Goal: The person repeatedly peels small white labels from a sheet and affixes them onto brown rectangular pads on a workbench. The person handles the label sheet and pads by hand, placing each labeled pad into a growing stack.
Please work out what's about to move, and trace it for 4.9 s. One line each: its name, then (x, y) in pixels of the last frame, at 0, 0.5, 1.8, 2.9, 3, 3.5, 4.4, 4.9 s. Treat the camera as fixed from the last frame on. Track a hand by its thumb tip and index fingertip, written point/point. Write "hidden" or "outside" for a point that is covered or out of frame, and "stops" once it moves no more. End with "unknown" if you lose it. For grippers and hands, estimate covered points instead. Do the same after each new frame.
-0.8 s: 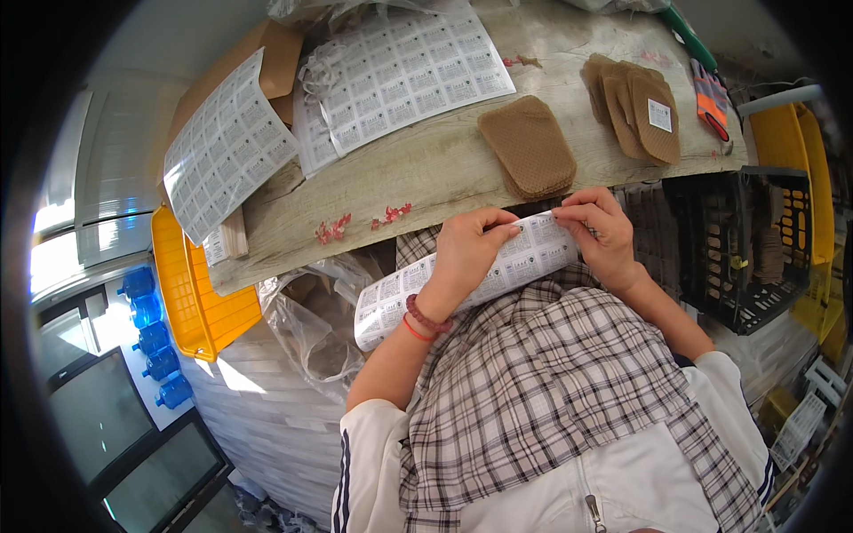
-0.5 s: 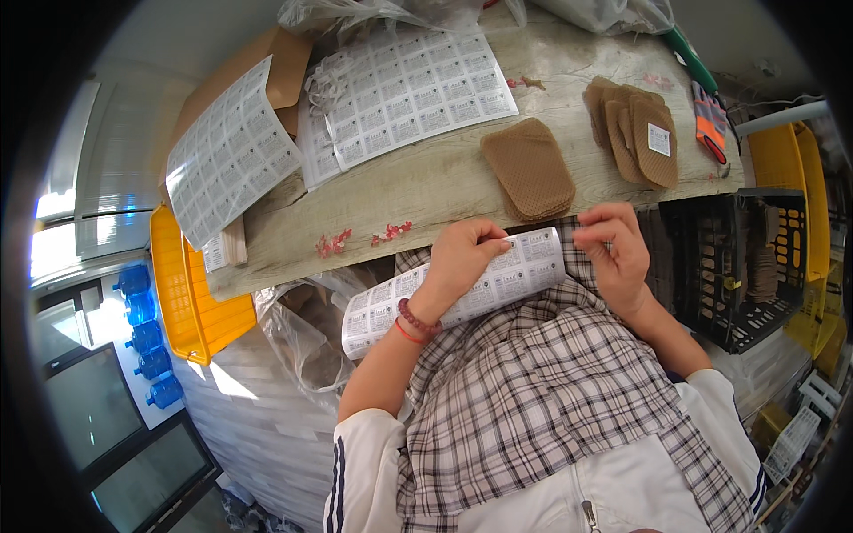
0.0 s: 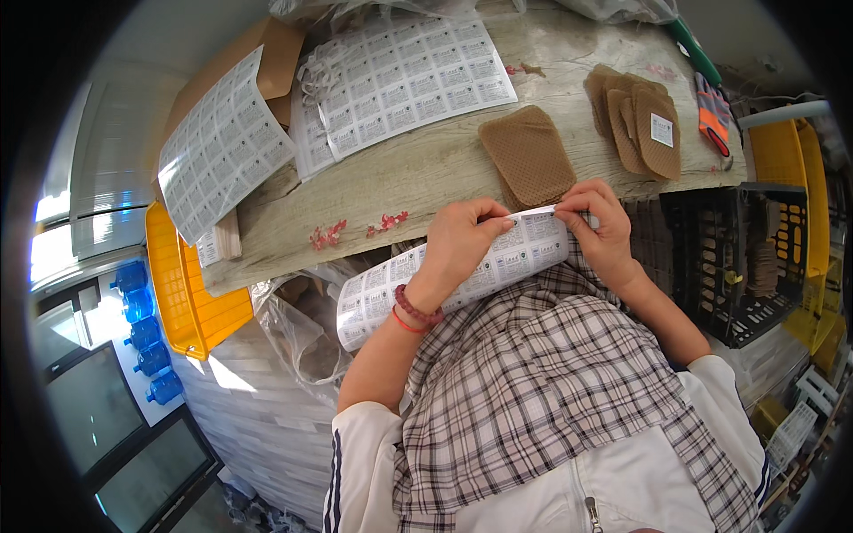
curled sheet of white labels: (456, 273) (451, 267) (451, 267) (451, 267) (451, 267) (458, 256) (450, 294) (451, 299)
small white label: hidden (548, 151) (525, 148) (530, 148) (531, 150) (668, 105) (659, 123) (659, 123)
brown rectangular pad: (526, 153) (526, 153) (526, 153) (530, 155) (531, 156) (664, 112) (656, 129) (656, 129)
left hand: (506, 224)/(506, 220) (521, 214)/(516, 211) (519, 215)/(515, 211) (517, 223)/(515, 218) (520, 226)/(518, 219) (520, 213)/(514, 208) (510, 243)/(514, 225) (515, 245)/(522, 226)
right hand: (558, 214)/(562, 209) (564, 136)/(565, 138) (540, 133)/(540, 120) (554, 122)/(551, 118) (557, 120)/(557, 115) (697, 91)/(699, 84) (542, 252)/(539, 243) (542, 254)/(539, 241)

